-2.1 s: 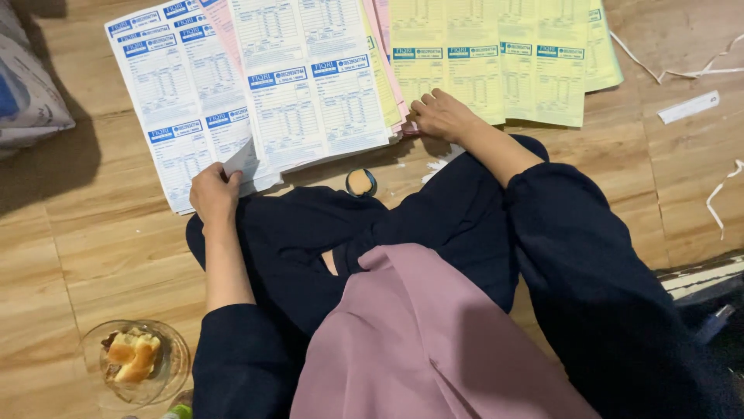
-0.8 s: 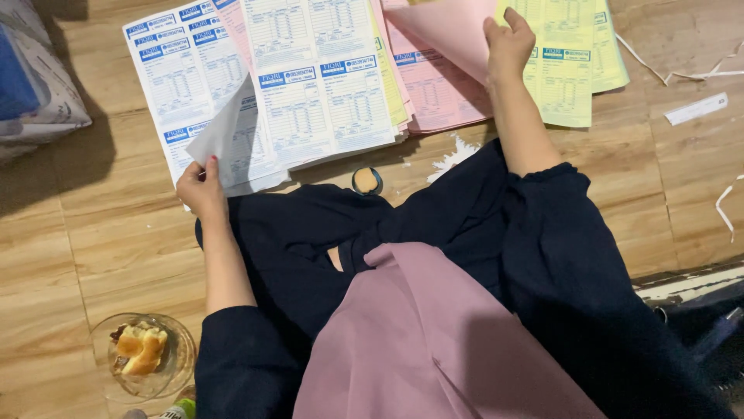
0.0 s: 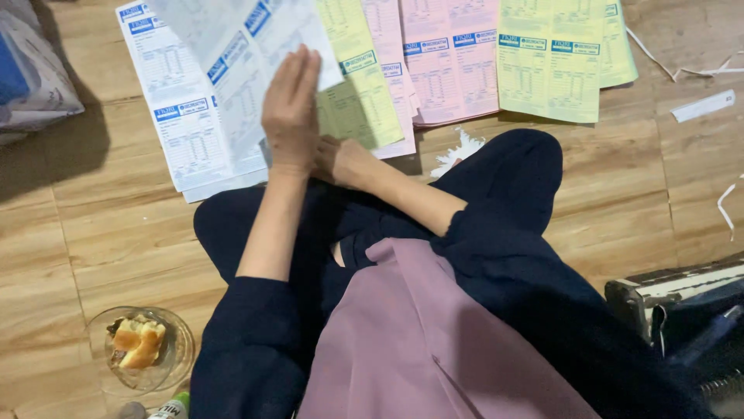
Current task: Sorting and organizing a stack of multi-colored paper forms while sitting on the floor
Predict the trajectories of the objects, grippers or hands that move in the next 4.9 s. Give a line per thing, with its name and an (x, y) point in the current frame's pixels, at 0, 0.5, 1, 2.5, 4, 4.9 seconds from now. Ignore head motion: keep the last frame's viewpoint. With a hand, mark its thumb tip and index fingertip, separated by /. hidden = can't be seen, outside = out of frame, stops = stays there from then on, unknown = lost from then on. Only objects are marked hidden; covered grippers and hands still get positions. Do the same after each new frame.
yellow form sheet: (358, 76) (387, 91) stops
white form sheet: (246, 47) (305, 74) stops
yellow form sheet: (549, 47) (554, 45) (556, 35) (584, 8) (493, 47) (506, 45)
white form sheet: (186, 105) (186, 105) (186, 105) (208, 102) (217, 100) (216, 125)
left hand: (306, 84)/(313, 58) (364, 141)/(353, 107) (272, 185)/(240, 136) (263, 173)/(257, 165) (248, 169)/(246, 168) (248, 178)/(243, 179)
right hand: (307, 171)/(319, 158) (509, 128)/(528, 80) (545, 36)/(569, 44) outside (444, 108)/(444, 99) (427, 102)/(445, 108)

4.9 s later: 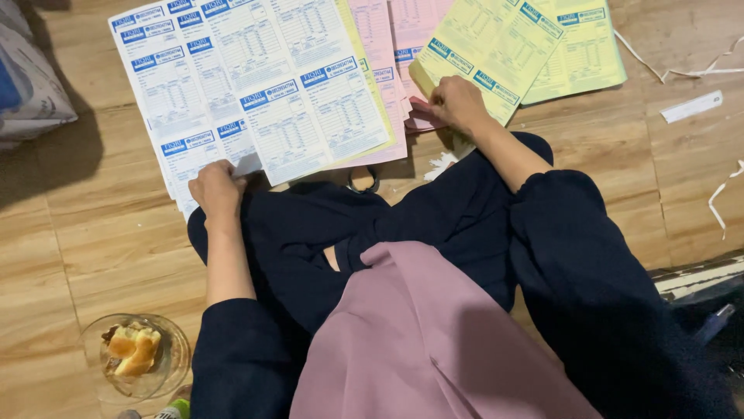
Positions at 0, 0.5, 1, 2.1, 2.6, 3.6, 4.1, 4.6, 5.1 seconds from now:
yellow form sheet: (488, 49) (493, 45) (491, 47) hidden (318, 66) (384, 72) (382, 61) hidden hidden
pink form sheet: (418, 52) (421, 58) (442, 64) hidden (372, 58) hidden hidden hidden hidden
white form sheet: (203, 130) (205, 129) (208, 124) (201, 124) (154, 82) (304, 82) (308, 53) (310, 64) (327, 72)
left hand: (239, 182)/(235, 183) (239, 175)/(231, 181) (240, 175)/(228, 186) (233, 166)/(218, 173) (154, 143)/(145, 126) (209, 30)/(204, 52) (230, 16)/(215, 36) (224, 20)/(213, 43) (225, 41)/(233, 62)
right hand: (416, 105)/(434, 111) (436, 88)/(436, 88) (427, 92)/(442, 89) unknown

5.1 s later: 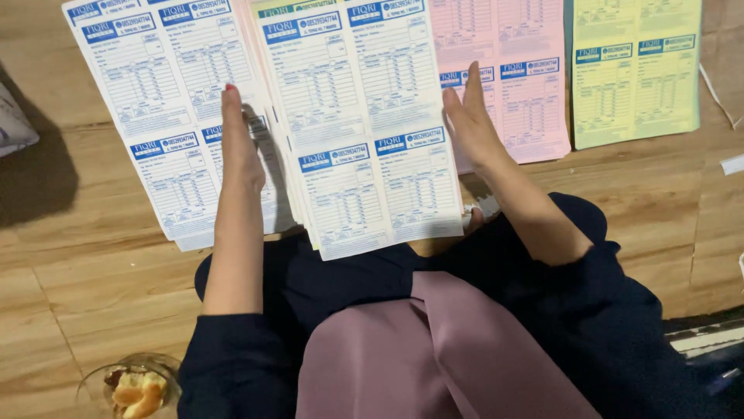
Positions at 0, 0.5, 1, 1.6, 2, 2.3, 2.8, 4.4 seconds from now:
stack of mixed-color forms: (360, 128) (349, 125) (352, 126) (352, 124) (352, 134) (353, 115) (347, 96) (338, 85)
white form sheet: (366, 140) (356, 136) (357, 137) (356, 135) (355, 145) (356, 123) (348, 94) (334, 91)
left hand: (234, 93)/(241, 105) (286, 159)/(260, 153) (291, 155)/(268, 151) (294, 158)/(272, 155) (367, 272)/(300, 197) (356, 239)/(298, 184) (353, 224)/(281, 177) (402, 189)/(342, 110)
right hand: (442, 93)/(472, 67) (442, 161)/(448, 152) (444, 170)/(446, 165) (445, 169)/(445, 166) (446, 171)/(441, 158) (441, 173)/(438, 154) (422, 214)/(437, 138) unknown

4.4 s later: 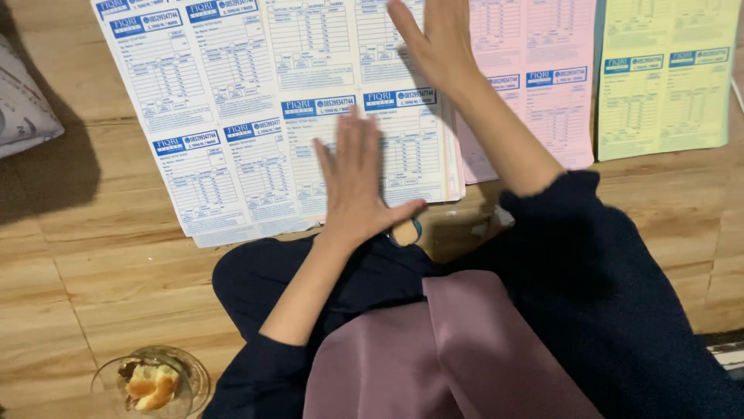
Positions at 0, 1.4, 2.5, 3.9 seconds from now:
stack of mixed-color forms: (363, 93) (383, 135) stops
white form sheet: (358, 99) (373, 111) stops
yellow form sheet: (665, 64) (665, 64) (654, 97) (510, 91)
pink form sheet: (525, 79) (525, 79) (525, 79) (561, 124)
white form sheet: (212, 128) (212, 128) (220, 139) (227, 148)
left hand: (423, 200)/(367, 120) (380, 258)/(370, 260) (255, 211)/(249, 215) (268, 225)/(258, 223)

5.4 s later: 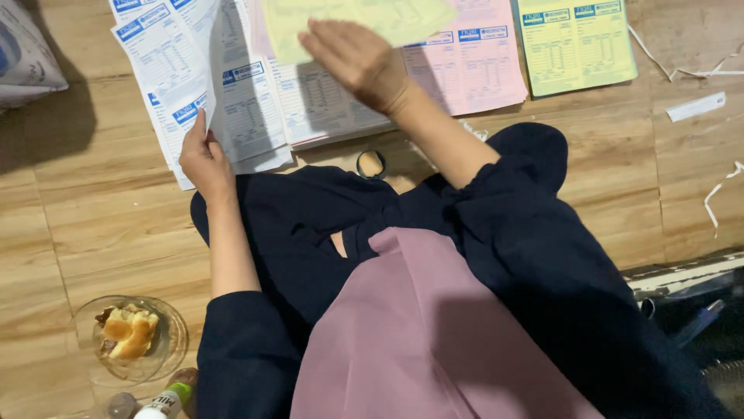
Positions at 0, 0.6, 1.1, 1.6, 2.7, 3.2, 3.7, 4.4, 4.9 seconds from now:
yellow form sheet: (355, 17) (383, 51) (412, 49) (412, 49) hidden hidden hidden hidden hidden
white form sheet: (180, 81) (290, 35) (320, 45) (320, 51) (320, 51) (320, 51) (320, 51) hidden hidden
yellow form sheet: (577, 35) (577, 35) (587, 44) (581, 27) (497, 42) (534, 17) (458, 34) (359, 55) (412, 53)
pink form sheet: (471, 56) (471, 56) (471, 56) (471, 56) (444, 61) (473, 27) (424, 65) (358, 116) (359, 121)
white form sheet: (244, 99) (244, 99) (244, 99) (215, 73) (212, 101) (210, 106) (214, 107) (282, 18) (334, 31)
left hand: (205, 143)/(199, 112) (307, 88)/(333, 54) (333, 125)/(317, 79) (276, 167)/(256, 120) (245, 157)/(248, 158) (242, 163)/(237, 162) (239, 162)/(234, 167) (303, 52)/(308, 36) (373, 113)/(374, 86)
right hand: (322, 45)/(305, 38) (364, 88)/(369, 94) (548, 112)/(560, 80) (578, 4)/outside (448, 80)/(472, 87) (500, 34)/(532, 8) unknown

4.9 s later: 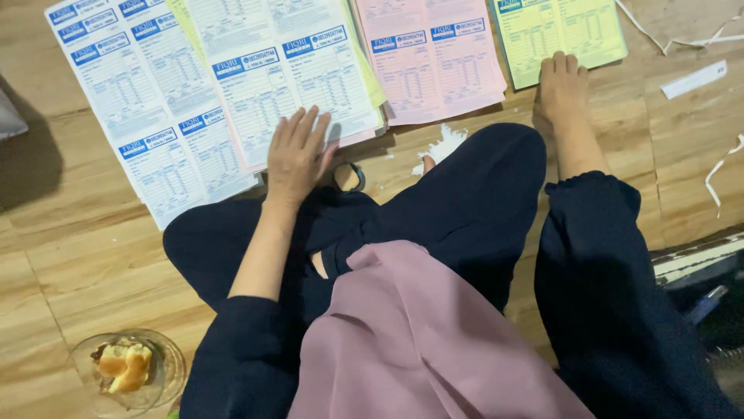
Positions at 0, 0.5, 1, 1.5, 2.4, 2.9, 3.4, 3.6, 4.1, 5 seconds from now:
stack of mixed-color forms: (296, 61) (296, 61) (296, 61) (296, 61) (296, 61) (296, 61) (296, 61) (296, 61) (296, 61) (330, 62)
yellow form sheet: (558, 29) (559, 31) (557, 28) (520, 33) (434, 30) (466, 60) (267, 63) (284, 69) (322, 73) (376, 46)
pink form sheet: (430, 44) (430, 44) (430, 44) (430, 44) (407, 62) (419, 29) (356, 52) (347, 134) (359, 72) (401, 85)
white form sheet: (169, 122) (169, 122) (166, 122) (171, 128) (171, 125) (166, 120) (164, 118) (151, 111) (232, 42) (266, 54)
left hand: (331, 142)/(325, 117) (261, 197)/(210, 141) (238, 181)/(229, 177) (226, 184)/(211, 194) (223, 182)/(210, 192) (215, 180)/(213, 187) (194, 174)/(191, 179) (155, 171)/(146, 161) (274, 88)/(277, 73) (319, 110)/(334, 99)
right hand: (551, 83)/(547, 66) (532, 91)/(546, 74) (551, 67)/(553, 76) (457, 29)/(456, 29) (430, 71)/(436, 70) (436, 23)/(457, 33) (232, 96)/(238, 95) (251, 140)/(241, 133) (304, 164)/(301, 151) (432, 27)/(438, 43)

